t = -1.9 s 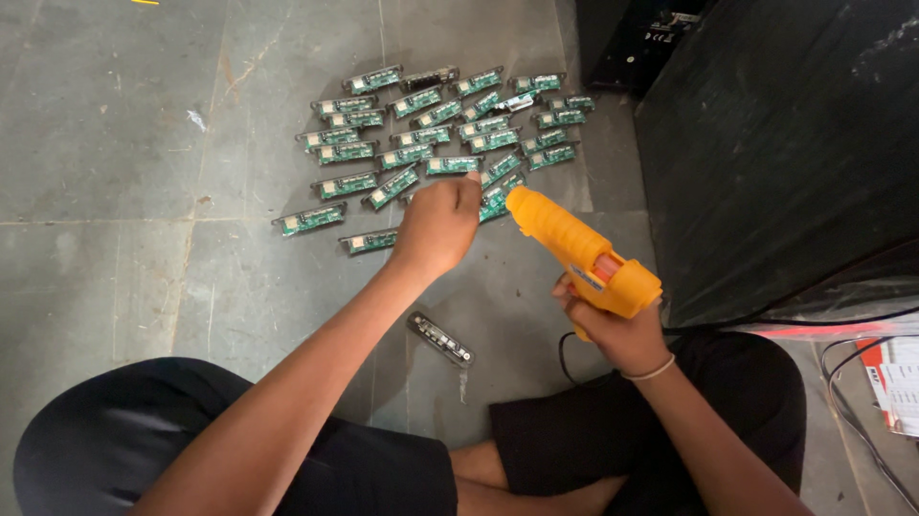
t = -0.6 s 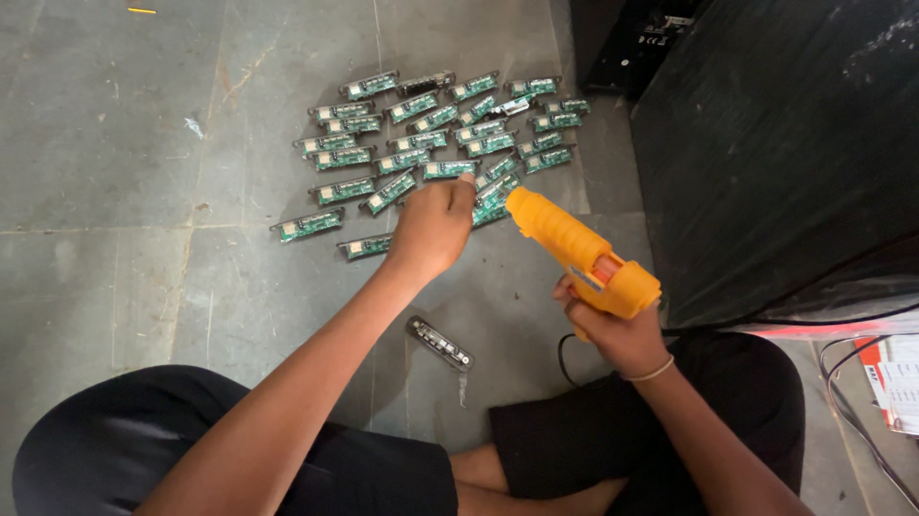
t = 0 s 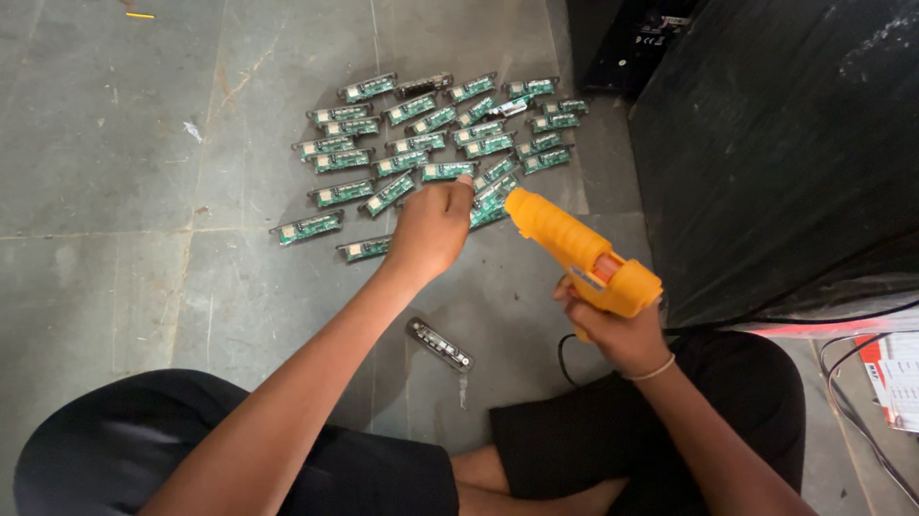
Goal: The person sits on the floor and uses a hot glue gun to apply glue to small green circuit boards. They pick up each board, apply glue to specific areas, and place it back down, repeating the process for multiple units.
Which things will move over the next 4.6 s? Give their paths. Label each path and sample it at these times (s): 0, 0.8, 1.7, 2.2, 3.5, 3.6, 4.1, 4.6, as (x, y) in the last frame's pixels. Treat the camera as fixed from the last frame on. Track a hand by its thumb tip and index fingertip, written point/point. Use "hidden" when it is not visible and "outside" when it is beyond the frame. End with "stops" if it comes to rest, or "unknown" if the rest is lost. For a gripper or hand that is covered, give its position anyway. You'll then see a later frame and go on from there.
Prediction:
yellow hot glue gun: (584, 257) (585, 258) (586, 256) (591, 252) (595, 249) (596, 249) (599, 247) (617, 236)
green circuit board with black faceplate: (481, 205) (483, 206) (483, 209) (484, 207) (487, 206) (487, 205) (487, 205) (477, 187)
left hand: (467, 176)/(460, 219) (470, 178)/(461, 220) (470, 180)/(460, 218) (469, 180)/(459, 222) (469, 179)/(460, 220) (471, 179)/(460, 220) (467, 179)/(460, 221) (444, 161)/(459, 215)
right hand: (570, 305)/(571, 281) (569, 305)/(571, 281) (569, 302)/(571, 280) (569, 296)/(575, 280) (577, 297)/(580, 276) (576, 296)/(579, 276) (578, 294)/(582, 272) (594, 277)/(602, 249)

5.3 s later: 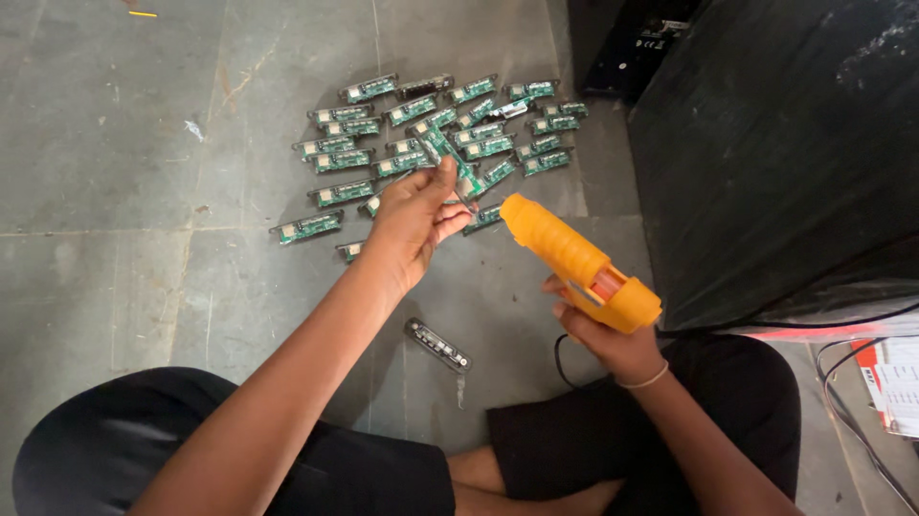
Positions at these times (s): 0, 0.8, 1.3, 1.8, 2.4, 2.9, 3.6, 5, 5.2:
yellow hot glue gun: (582, 265) (575, 270) (576, 272) (576, 272) (578, 270) (583, 267) (588, 267) (670, 225) (701, 223)
green circuit board with black faceplate: (451, 163) (454, 170) (457, 171) (456, 172) (454, 171) (455, 171) (456, 169) (481, 190) (485, 214)
left hand: (447, 159)/(459, 185) (457, 165)/(467, 194) (460, 169)/(469, 195) (462, 168)/(469, 195) (462, 168)/(469, 195) (463, 169)/(467, 197) (462, 169)/(467, 194) (482, 206)/(483, 187) (486, 229)/(483, 210)
right hand: (559, 309)/(559, 283) (556, 316)/(555, 282) (555, 312)/(558, 297) (558, 314)/(561, 305) (561, 313)/(565, 302) (564, 310)/(566, 299) (568, 314)/(569, 304) (628, 263)/(639, 228) (655, 248)/(672, 214)

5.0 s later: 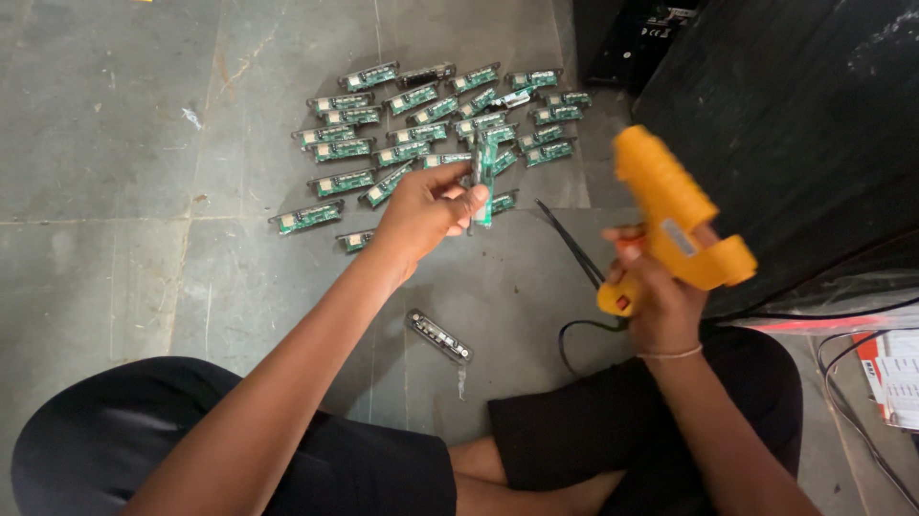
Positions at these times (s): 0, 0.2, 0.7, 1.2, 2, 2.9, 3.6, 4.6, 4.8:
yellow hot glue gun: (675, 215) (707, 213) (595, 248) (593, 250) (586, 260) (590, 258) (598, 256) (612, 253) (608, 255)
green circuit board with black faceplate: (482, 178) (487, 203) (491, 210) (493, 196) (479, 181) (477, 180) (479, 182) (496, 189) (494, 187)
left hand: (484, 194)/(485, 175) (487, 218)/(485, 199) (494, 226)/(487, 200) (493, 221)/(488, 188) (473, 196)/(475, 160) (468, 193)/(475, 160) (473, 196)/(478, 162) (497, 210)/(492, 172) (495, 209)/(491, 173)
right hand: (632, 254)/(644, 218) (660, 239)/(677, 204) (571, 281)/(572, 252) (571, 284)/(570, 254) (565, 296)/(561, 274) (562, 299)/(565, 289) (572, 296)/(572, 283) (587, 290)/(583, 267) (585, 292)/(581, 267)

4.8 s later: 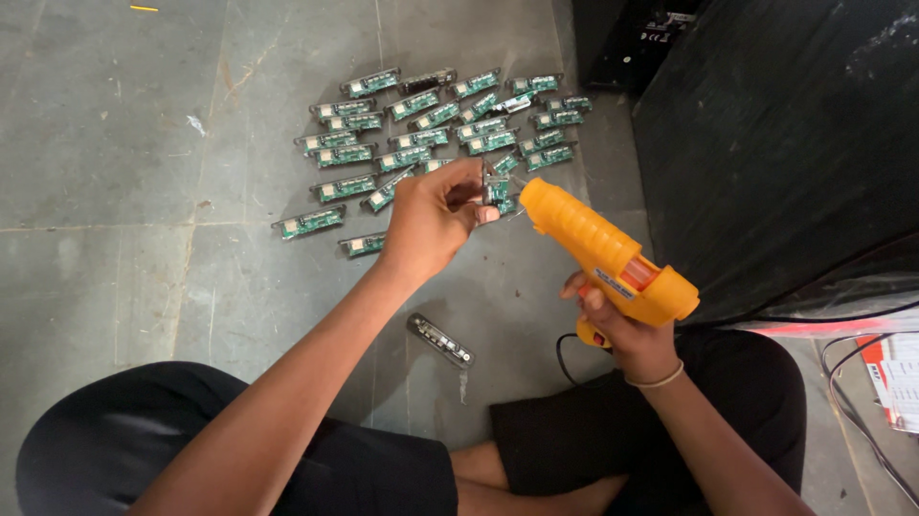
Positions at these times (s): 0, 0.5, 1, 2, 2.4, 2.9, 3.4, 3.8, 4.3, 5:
yellow hot glue gun: (609, 258) (638, 228) (719, 214) (667, 216) (656, 205) (651, 205) (646, 204) (641, 217) stops
green circuit board with black faceplate: (494, 191) (493, 195) (435, 225) (455, 232) stops
green circuit board with black faceplate: (441, 341) (441, 341) (441, 341) (441, 341) (463, 316) (474, 285) (521, 178) (501, 131) (500, 159) (503, 228)
left hand: (495, 213)/(491, 177) (488, 218)/(484, 178) (429, 221)/(434, 211) (448, 230)/(456, 227) (455, 318)/(459, 300) (466, 284)/(465, 280) (504, 200)/(496, 166) (473, 170)/(464, 140) (474, 205)/(462, 187) (478, 260)/(467, 248)
right hand: (586, 295)/(581, 269) (612, 259)/(630, 232) (740, 236)/(671, 226) (698, 219)/(627, 219) (682, 209)/(623, 214) (677, 205)/(617, 212) (668, 208)/(608, 215) (669, 217)/(605, 224) stops

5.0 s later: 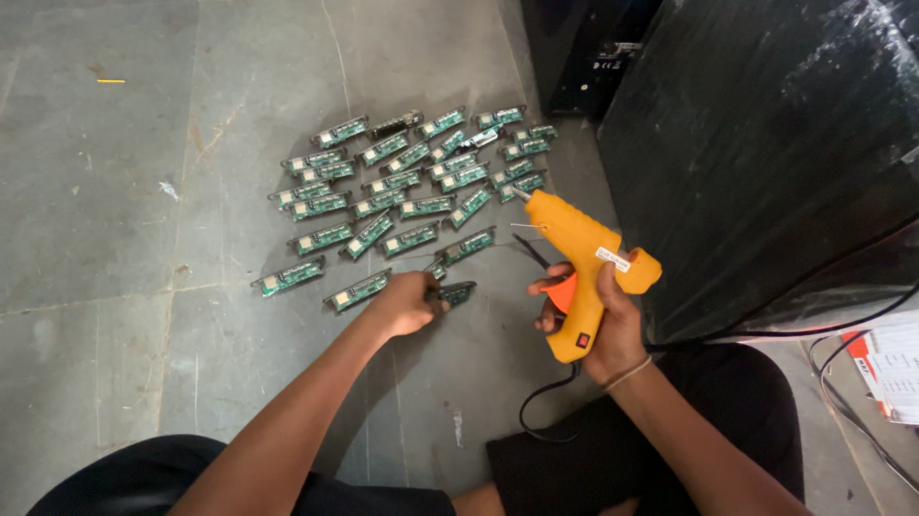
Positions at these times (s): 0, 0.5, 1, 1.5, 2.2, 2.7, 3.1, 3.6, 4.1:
yellow hot glue gun: (589, 259) (597, 255) (570, 272) (537, 293) stops
green circuit board with black faceplate: (447, 297) (452, 264) (431, 249) (432, 252) (437, 254) (433, 259) stops
left hand: (447, 306)/(437, 295) (429, 260)/(447, 262) (425, 228)/(435, 249) (434, 223)/(446, 247) (442, 223)/(451, 254) stops
right hand: (616, 259)/(554, 273) (621, 258)/(561, 271) (563, 305)/(547, 291) (519, 337)/(520, 302) (517, 338)/(519, 315) stops

